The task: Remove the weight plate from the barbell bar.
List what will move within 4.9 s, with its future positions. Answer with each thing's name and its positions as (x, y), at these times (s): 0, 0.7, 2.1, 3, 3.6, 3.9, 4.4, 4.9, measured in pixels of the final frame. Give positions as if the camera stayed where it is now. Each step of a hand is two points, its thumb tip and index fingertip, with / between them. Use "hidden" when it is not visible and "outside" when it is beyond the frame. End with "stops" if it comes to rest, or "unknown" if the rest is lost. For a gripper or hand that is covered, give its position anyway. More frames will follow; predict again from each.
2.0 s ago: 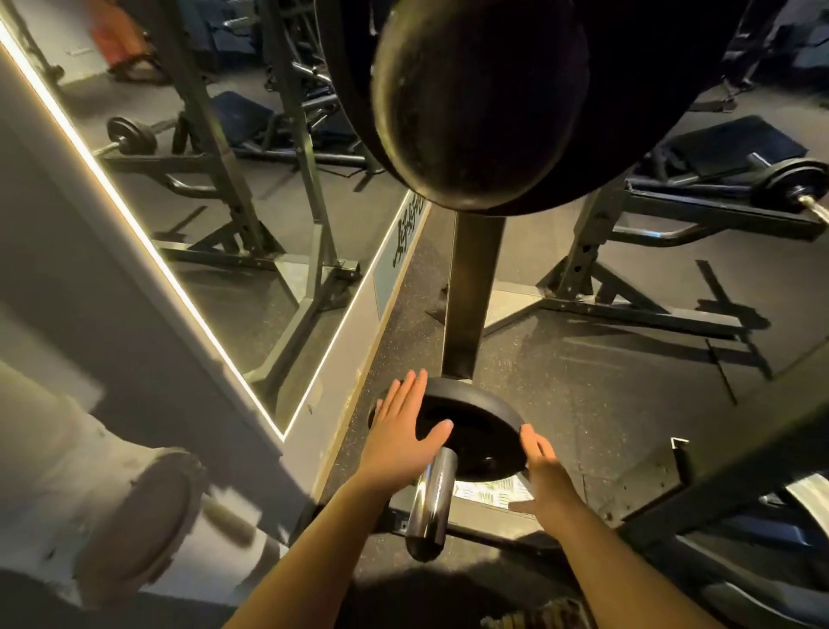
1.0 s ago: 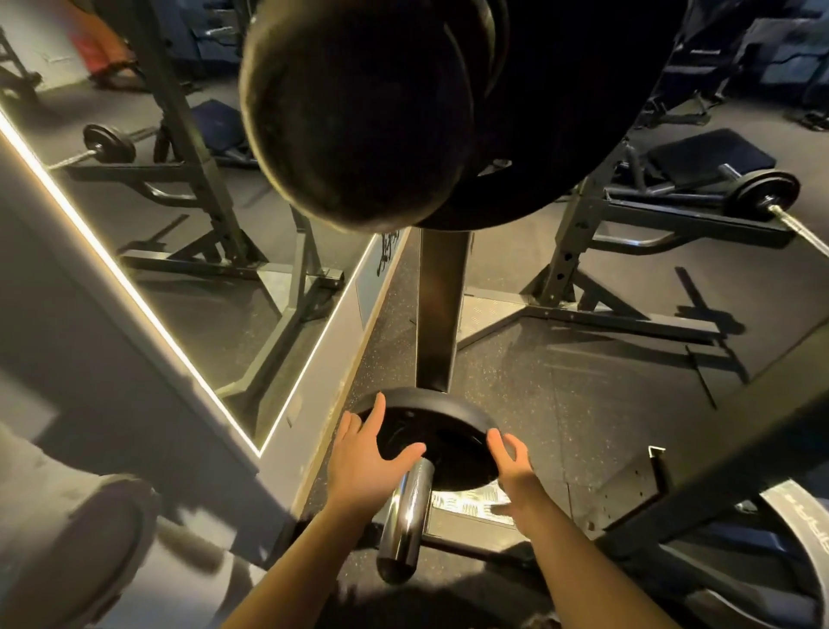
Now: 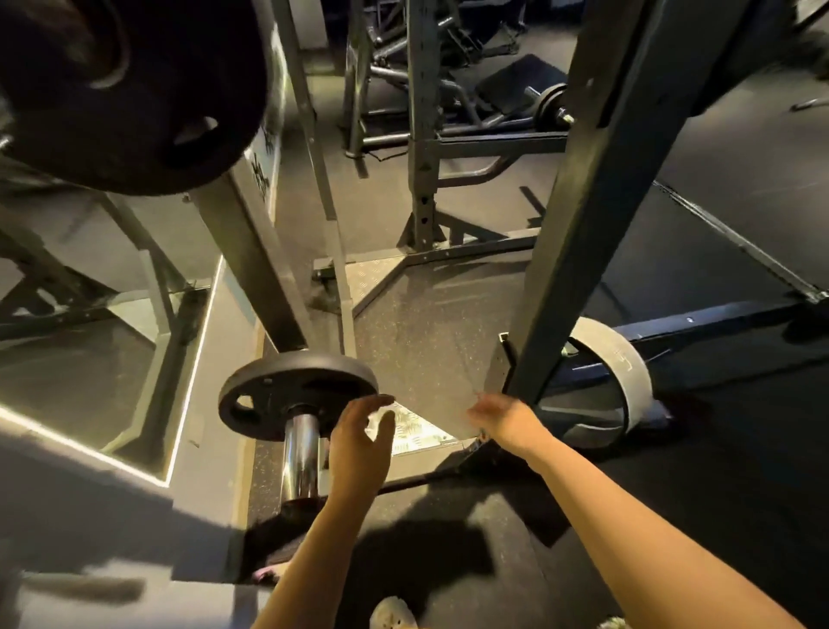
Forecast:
left hand: (392, 415)/(397, 401) outside outside outside/(823, 303) outside/(823, 308) outside/(824, 311) outside/(828, 316) outside/(828, 317)
right hand: (464, 413)/(469, 414) outside outside outside outside outside outside outside

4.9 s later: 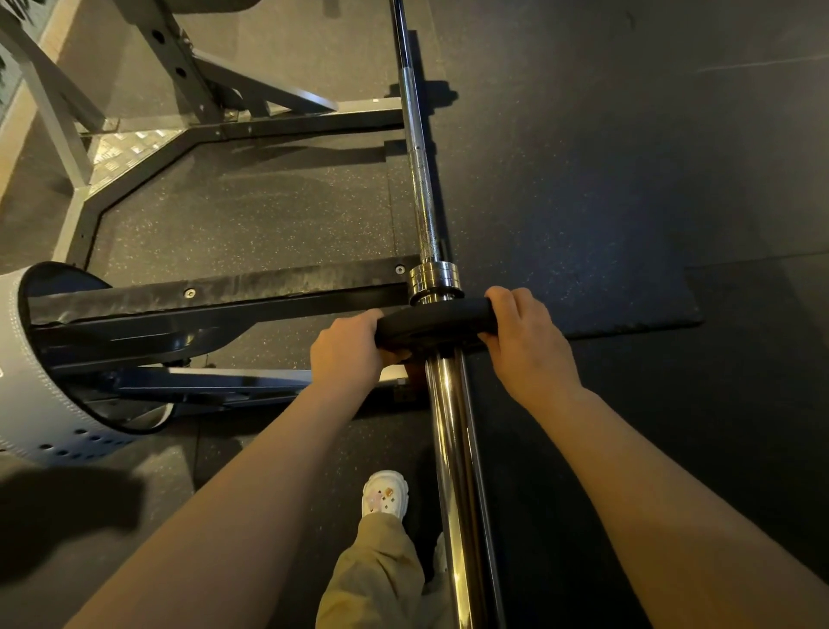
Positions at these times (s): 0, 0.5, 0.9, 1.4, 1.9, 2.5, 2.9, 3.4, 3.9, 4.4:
small black 2.5 kg weight plate: (437, 324) (426, 338) (459, 345) (438, 363) (454, 367) (443, 365) (460, 366) (458, 431) (474, 441) (463, 440)
left hand: (393, 336)/(390, 316) (386, 361)/(381, 343) (411, 330)/(407, 319) (399, 378)/(390, 358) (395, 361)/(391, 344) (425, 376)/(406, 335) (428, 379)/(415, 363) (410, 434)/(403, 417) (444, 442)/(439, 416) (423, 441)/(404, 425)
right hand: (481, 332)/(486, 291) (475, 341)/(475, 299) (496, 359)/(507, 322) (485, 369)/(491, 326) (496, 379)/(506, 337) (487, 376)/(483, 338) (485, 387)/(491, 348) (494, 434)/(506, 404) (500, 442)/(491, 410) (481, 434)/(496, 392)

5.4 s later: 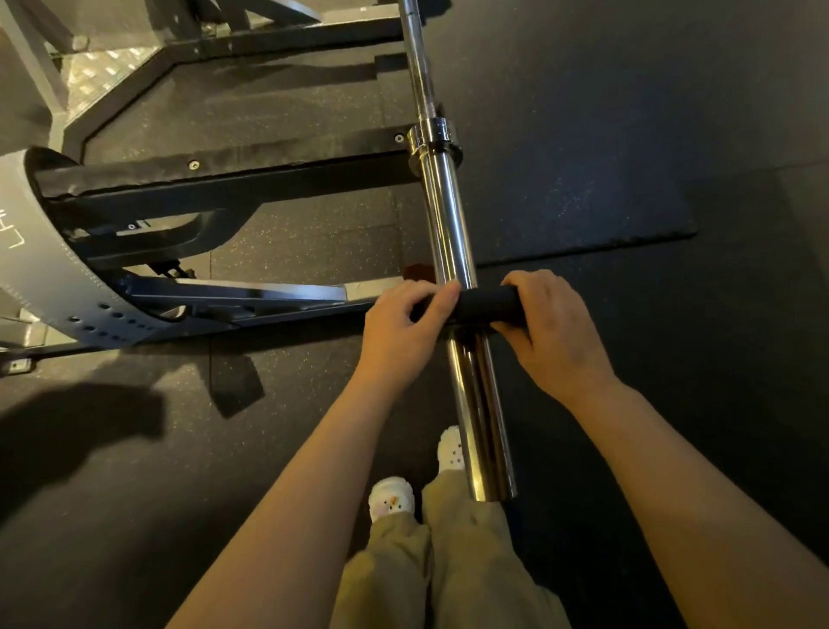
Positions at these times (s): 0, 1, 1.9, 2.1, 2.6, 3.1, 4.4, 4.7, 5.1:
small black 2.5 kg weight plate: (469, 307) (458, 315) (450, 330) (464, 344) (473, 365) (484, 383) (512, 503) (516, 602) outside
left hand: (456, 281)/(458, 305) (399, 297)/(409, 305) (380, 319)/(404, 336) (381, 326)/(404, 354) (395, 337)/(424, 361) (456, 403)/(438, 368) (451, 510)/(460, 500) (464, 601)/(456, 583) outside/(329, 616)
right hand: (498, 325)/(503, 286) (478, 327)/(500, 287) (471, 344)/(492, 311) (481, 358)/(507, 321) (493, 383)/(524, 349) (502, 402)/(530, 374) (563, 540)/(556, 512) (561, 603)/(543, 570) outside/(430, 595)

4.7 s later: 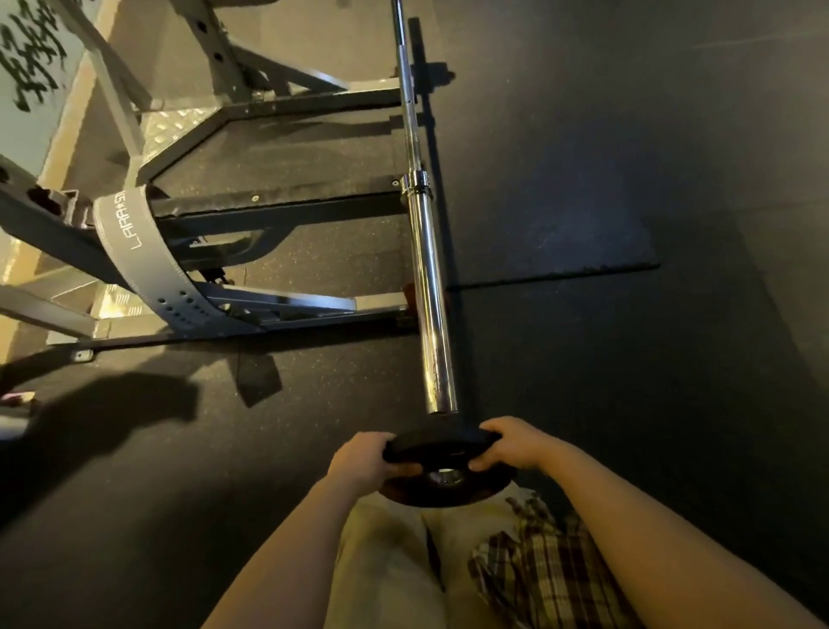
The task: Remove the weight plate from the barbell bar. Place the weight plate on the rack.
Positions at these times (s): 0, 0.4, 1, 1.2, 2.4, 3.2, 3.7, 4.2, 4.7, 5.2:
small black 2.5 kg weight plate: (447, 467) (372, 432) outside outside hidden hidden hidden hidden hidden hidden
left hand: (414, 466)/(411, 458) (332, 442)/(331, 432) outside outside unknown
right hand: (473, 464)/(466, 449) (354, 414)/(382, 405) unknown

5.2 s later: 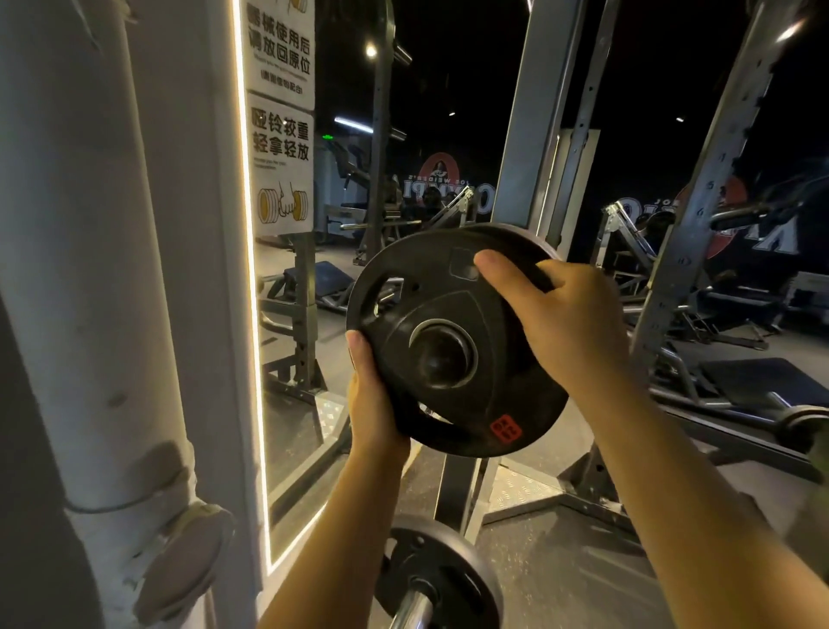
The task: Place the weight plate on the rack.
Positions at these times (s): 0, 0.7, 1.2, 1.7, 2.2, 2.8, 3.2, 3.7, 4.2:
small black 2.5 kg weight plate: (453, 345) (460, 343) (454, 340) (457, 338) (463, 339) (468, 331) (472, 328) (481, 322) (491, 318)
left hand: (366, 331)/(410, 326) (396, 267)/(417, 287) (379, 303)/(379, 312) (375, 306)/(385, 316) (356, 292)/(352, 291) (397, 278)/(386, 266) (412, 268)/(394, 255) (430, 256)/(413, 228) (455, 242)/(442, 227)
right hand: (480, 256)/(515, 308) (480, 242)/(524, 212) (467, 250)/(492, 225) (508, 273)/(527, 259) (513, 251)/(558, 195) (501, 283)/(534, 254) (515, 288)/(554, 261) (529, 313)/(570, 285) (530, 322)/(574, 299)

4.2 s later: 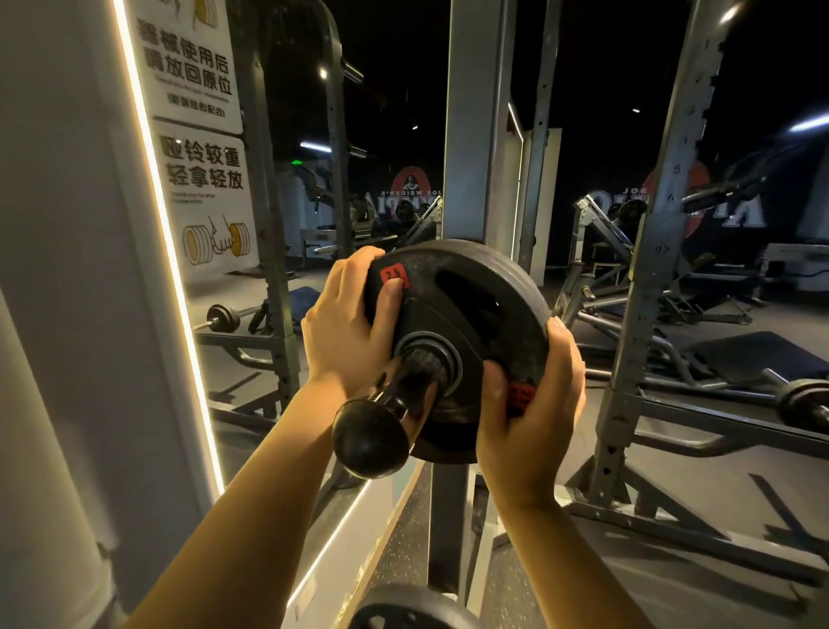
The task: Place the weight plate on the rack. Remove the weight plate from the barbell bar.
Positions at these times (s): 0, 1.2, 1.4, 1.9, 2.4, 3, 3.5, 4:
small black 2.5 kg weight plate: (451, 355) (426, 352) (426, 352) hidden hidden hidden hidden hidden
left hand: (390, 272)/(381, 252) outside outside unknown
right hand: (496, 359)/(546, 323) outside outside unknown

